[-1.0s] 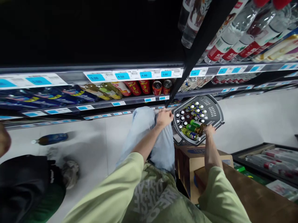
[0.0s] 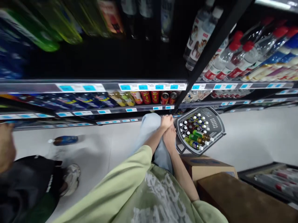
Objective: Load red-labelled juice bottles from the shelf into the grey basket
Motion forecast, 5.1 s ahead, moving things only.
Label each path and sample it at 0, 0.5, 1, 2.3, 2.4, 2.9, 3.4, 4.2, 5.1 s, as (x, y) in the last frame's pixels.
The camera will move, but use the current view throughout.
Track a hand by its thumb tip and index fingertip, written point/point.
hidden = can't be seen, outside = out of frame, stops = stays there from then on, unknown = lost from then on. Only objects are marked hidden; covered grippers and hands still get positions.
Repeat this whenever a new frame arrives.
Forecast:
green-labelled amber tea bottle with white cap: hidden hidden hidden hidden hidden hidden hidden (86, 71) (169, 123)
left hand: (172, 120)/(174, 120) (168, 124)/(173, 122) (164, 140)/(167, 128) (36, 31)/(37, 26) (31, 27)/(30, 22) unknown
right hand: (167, 130)/(170, 123) (169, 127)/(172, 121) (163, 129)/(162, 122) (163, 130)/(163, 123) (163, 129)/(163, 123) (162, 128)/(162, 122) (162, 128)/(162, 122) (162, 129)/(161, 123) (160, 128)/(164, 124)

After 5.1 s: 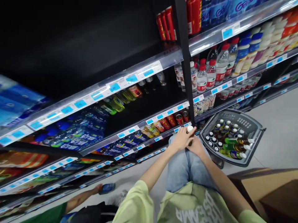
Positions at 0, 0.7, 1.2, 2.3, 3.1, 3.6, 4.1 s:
green-labelled amber tea bottle with white cap: (189, 134) (183, 131) (182, 130) (184, 128) (187, 130) (187, 130) (190, 134)
left hand: (193, 139)/(195, 128) (183, 127)/(181, 125) (180, 128)/(179, 127) (184, 132)/(182, 124) (185, 129)/(182, 122) (186, 129)/(182, 122) (194, 140)/(189, 127)
right hand: (187, 143)/(188, 139) (185, 142)/(189, 134) (185, 142)/(189, 135) (187, 138)/(190, 132) (190, 139)/(191, 132) (186, 139)/(190, 132) (197, 130)/(197, 127)

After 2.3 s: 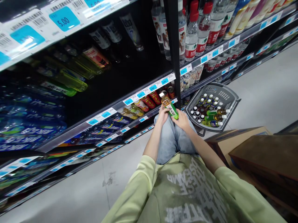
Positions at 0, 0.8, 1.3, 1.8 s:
green-labelled amber tea bottle with white cap: (169, 107) (172, 108) (172, 107) (176, 112)
left hand: (169, 110)/(167, 102) (171, 107)/(166, 100) (171, 107)/(167, 99) (180, 117)/(175, 104)
right hand: (172, 116)/(175, 109) (176, 117)/(176, 109) (172, 117)/(176, 109) (183, 107)/(182, 104)

